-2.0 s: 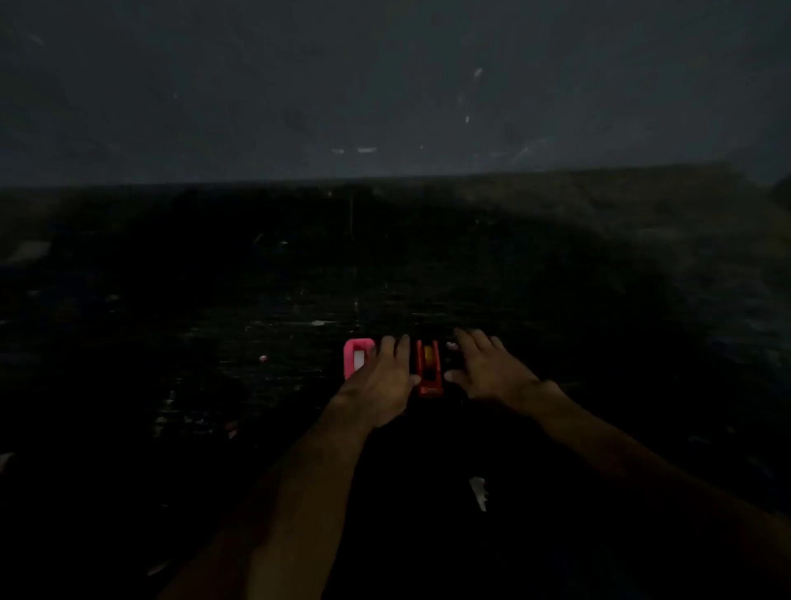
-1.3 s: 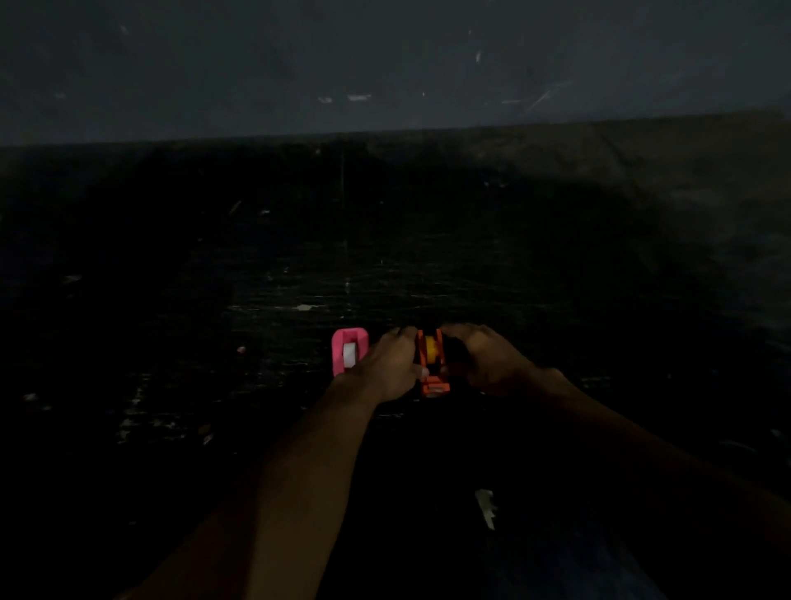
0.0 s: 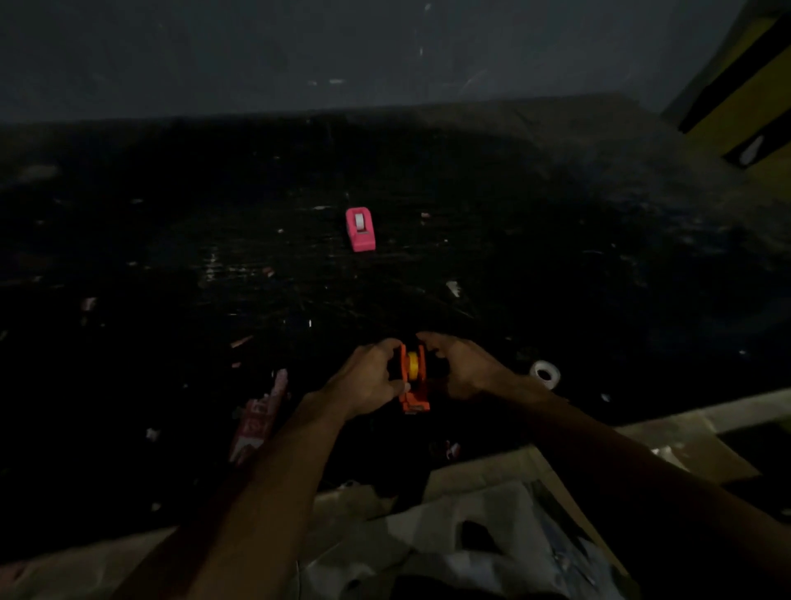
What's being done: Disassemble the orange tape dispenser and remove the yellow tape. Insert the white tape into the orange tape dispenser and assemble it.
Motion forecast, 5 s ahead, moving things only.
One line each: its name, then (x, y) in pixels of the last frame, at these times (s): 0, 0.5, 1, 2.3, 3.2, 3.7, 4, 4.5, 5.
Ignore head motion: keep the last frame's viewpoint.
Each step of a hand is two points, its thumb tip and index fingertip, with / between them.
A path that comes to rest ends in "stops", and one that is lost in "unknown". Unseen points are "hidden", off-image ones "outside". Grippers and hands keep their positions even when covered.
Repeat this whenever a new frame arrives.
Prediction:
orange tape dispenser body with cutter: (420, 381) (440, 385) (447, 371) (442, 371) (443, 371) (429, 371) (439, 376) stops
orange tape dispenser side cover: (404, 375) (423, 380) (405, 372) (365, 395) (378, 399) stops
yellow tape roll: (413, 365) (429, 372) (434, 358) (426, 360) (398, 354) (397, 353) (409, 338) (461, 347) (484, 366)
off-white tape roll: hidden hidden (499, 382) (499, 382) (499, 382) (499, 382) (499, 382) (499, 382) (531, 339)
left hand: (408, 385)/(406, 343) (426, 395)/(417, 355) (406, 386)/(400, 351) (357, 376)/(358, 354) (401, 337)/(396, 335) (399, 336)/(395, 334) (406, 320)/(412, 318) (464, 332)/(463, 325) (486, 370)/(482, 349)
right hand: (421, 386)/(415, 341) (438, 388)/(424, 357) (444, 377)/(430, 345) (437, 379)/(424, 341) (434, 381)/(430, 363) (425, 382)/(419, 337) (465, 349)/(451, 329) (505, 387)/(493, 360) (520, 349)/(516, 336)

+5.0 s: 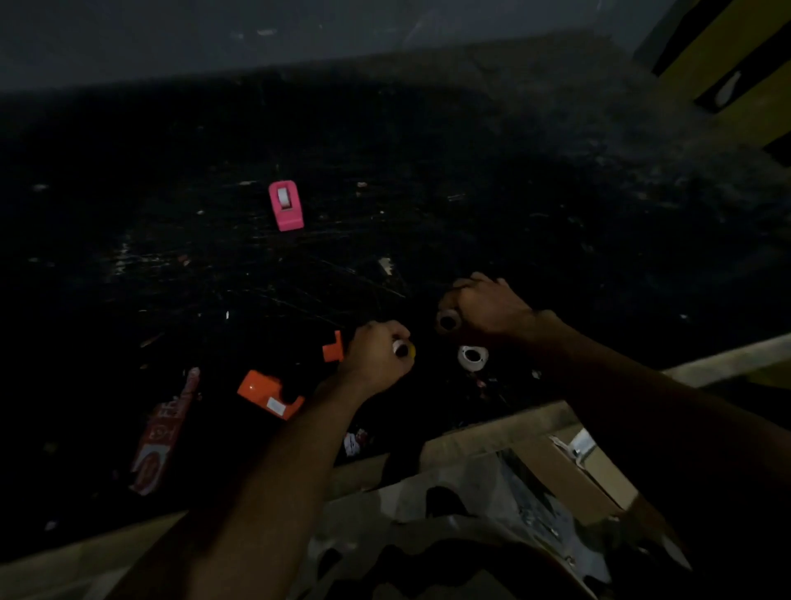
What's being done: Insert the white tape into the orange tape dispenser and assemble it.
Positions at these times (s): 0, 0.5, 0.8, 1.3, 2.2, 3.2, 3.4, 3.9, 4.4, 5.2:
orange tape dispenser body with cutter: (335, 351) (335, 351) (335, 351) (335, 351) (328, 365) (303, 338) (303, 334) (300, 339) (309, 343) (333, 338)
off-white tape roll: (449, 322) (459, 315) (403, 316) (312, 341) (273, 349) (281, 327) (283, 327) (290, 324) (302, 325) (325, 322)
left hand: (408, 355)/(406, 332) (420, 361)/(421, 333) (374, 330)/(379, 309) (308, 349)/(310, 325) (284, 362)/(280, 331) (278, 329)/(295, 312) (286, 333)/(292, 305) (296, 342)/(298, 305) (311, 344)/(309, 306) (292, 381)/(268, 347)
right hand: (441, 331)/(441, 317) (450, 324)/(458, 320) (395, 310)/(399, 310) (309, 317)/(322, 345) (336, 376)/(331, 324) (303, 348)/(311, 293) (302, 340)/(312, 291) (303, 345)/(309, 298) (316, 351)/(308, 316) (336, 343)/(338, 306)

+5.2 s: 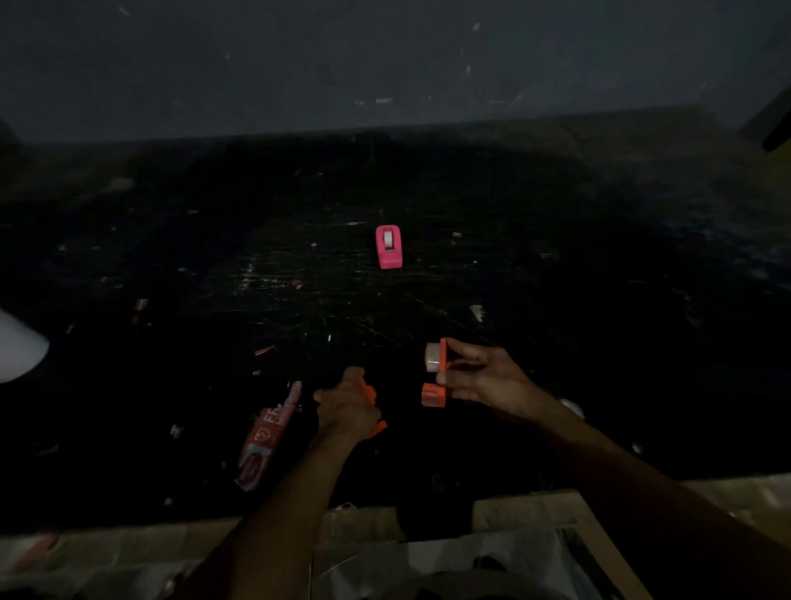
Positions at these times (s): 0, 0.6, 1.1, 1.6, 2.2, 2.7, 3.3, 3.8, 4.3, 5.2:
orange tape dispenser body with cutter: (440, 374) (449, 370) (442, 380) (439, 382) (434, 380) (435, 352) (433, 348) (400, 342) (420, 322) (450, 248)
orange tape dispenser side cover: (370, 407) (395, 374) (406, 378) (412, 379) (414, 377) (414, 348) (414, 344) (377, 338) (399, 312) (438, 233)
off-white tape roll: (433, 358) (440, 352) (433, 362) (431, 367) (425, 363) (427, 335) (424, 331) (392, 326) (414, 307) (445, 238)
left hand: (385, 409)/(365, 372) (404, 389)/(401, 342) (408, 392)/(412, 345) (415, 392)/(416, 348) (417, 386)/(417, 343) (420, 363)/(414, 321) (418, 361)/(414, 319) (384, 360)/(389, 319) (405, 330)/(400, 293) (438, 253)/(434, 225)
right hand: (438, 379)/(438, 344) (446, 375)/(446, 337) (442, 388)/(434, 349) (437, 390)/(432, 346) (432, 387)/(426, 350) (427, 361)/(422, 345) (427, 355)/(420, 338) (393, 350)/(391, 328) (418, 325)/(416, 301) (452, 252)/(444, 237)

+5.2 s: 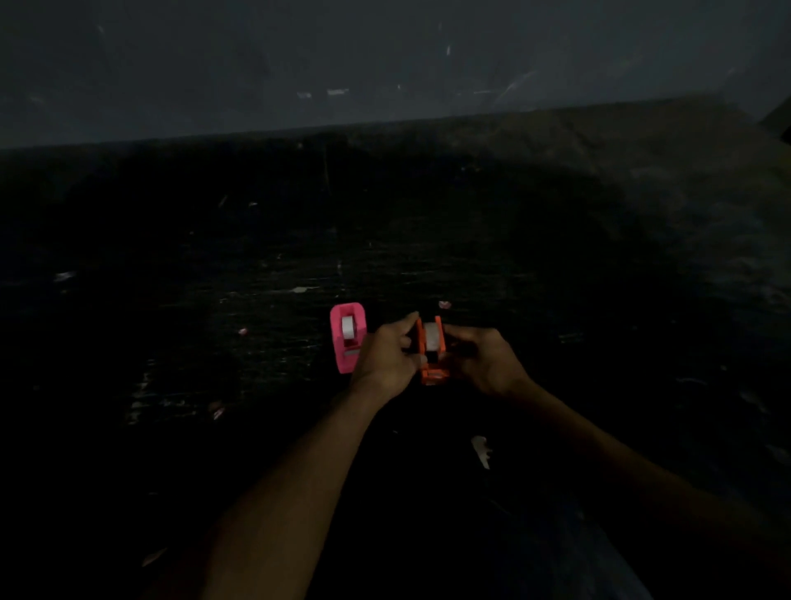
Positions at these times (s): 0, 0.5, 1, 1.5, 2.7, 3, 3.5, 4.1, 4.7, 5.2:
orange tape dispenser body with cutter: (439, 351) (427, 330) (426, 332) (420, 337) (426, 329) stops
orange tape dispenser side cover: (421, 348) (410, 324) (410, 323) (407, 320) (406, 312) (409, 320) stops
off-white tape roll: (431, 335) (419, 315) (419, 317) hidden (416, 312) stops
left hand: (422, 360)/(414, 311) (408, 332)/(402, 286) (412, 335)/(403, 292) (400, 331)/(403, 293) (398, 332)/(400, 296) (400, 334)/(399, 295) (416, 337)/(400, 295) (411, 335)/(401, 293) stops
right hand: (443, 361)/(430, 332) (427, 335)/(418, 312) (427, 334)/(420, 301) (417, 335)/(415, 307) (419, 336)/(409, 324) (421, 354)/(407, 335) (440, 382)/(429, 362) (429, 356)/(437, 345) (420, 357)/(419, 335) (420, 356)/(420, 331)

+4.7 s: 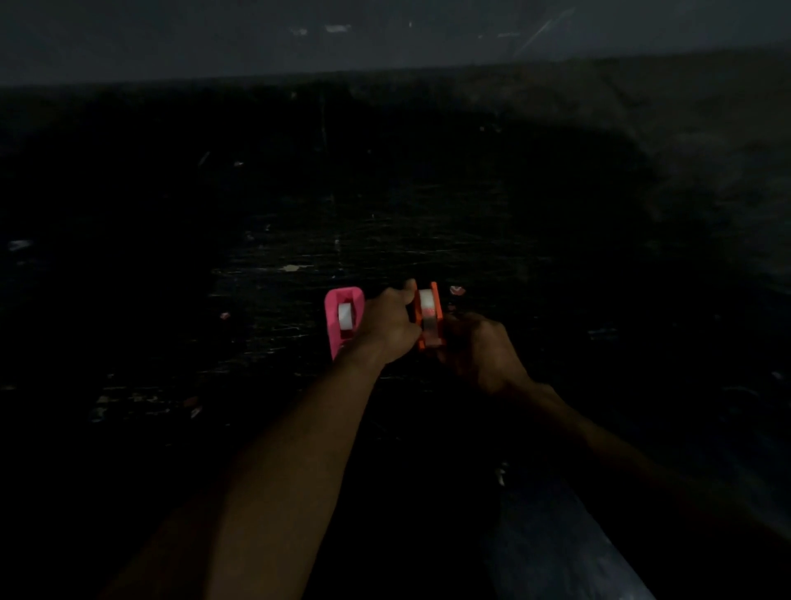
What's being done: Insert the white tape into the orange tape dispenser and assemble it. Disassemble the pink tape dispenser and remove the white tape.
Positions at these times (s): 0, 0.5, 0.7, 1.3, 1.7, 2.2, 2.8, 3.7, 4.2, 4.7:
pink tape dispenser: (344, 322) (344, 322) (344, 322) (349, 332) (351, 324) (362, 436) outside outside outside outside
white tape roll: (346, 317) (346, 317) (346, 317) (347, 316) (354, 312) (365, 393) outside outside outside outside
left hand: (422, 328)/(411, 279) (421, 321)/(411, 274) (418, 323)/(406, 273) (311, 291)/(321, 272) (338, 324)/(338, 310) (349, 423)/(348, 377) outside outside outside outside
right hand: (428, 354)/(428, 326) (428, 352)/(429, 322) (427, 350)/(428, 323) (437, 305)/(437, 280) (369, 325)/(369, 323) (390, 423)/(390, 423) outside outside outside outside

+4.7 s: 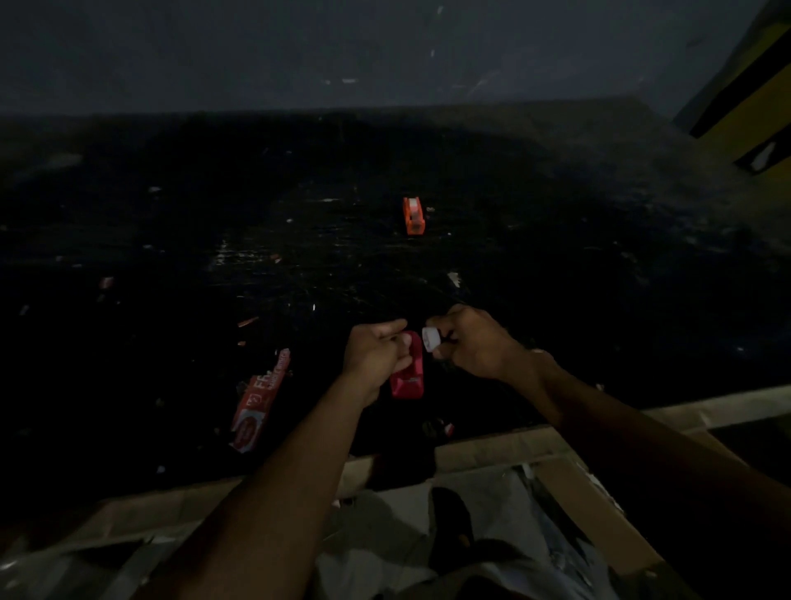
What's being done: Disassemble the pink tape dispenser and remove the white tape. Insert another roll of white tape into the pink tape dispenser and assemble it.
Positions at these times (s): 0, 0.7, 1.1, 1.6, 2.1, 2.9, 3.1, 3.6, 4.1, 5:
pink tape dispenser: (408, 366) (429, 365) stops
white tape roll: (430, 339) (446, 335) (464, 340) (452, 361) stops
white tape roll: (539, 362) (539, 362) (539, 362) (539, 362) (539, 362) (517, 334) (502, 323) (466, 324) (452, 325) (434, 328)
small clear tape spindle: hidden (436, 337) (421, 333) (419, 328) (486, 336) (480, 335) (471, 331) (445, 332) (439, 328) hidden
left hand: (408, 341)/(403, 326) (438, 341)/(433, 335) (417, 332)/(422, 319) (417, 328)/(421, 317) (482, 340)/(492, 329) (476, 337)/(480, 324) (467, 332)/(471, 318) (442, 335)/(446, 321) (441, 336)/(443, 317) (427, 337)/(429, 321)
right hand: (435, 352)/(431, 345) (451, 347)/(440, 332) (462, 350)/(456, 338) (449, 366)/(450, 351) (551, 371)/(535, 342) (515, 353)/(511, 318) (500, 342)/(495, 309) (465, 338)/(461, 310) (455, 334)/(451, 317) (445, 330)/(436, 323)

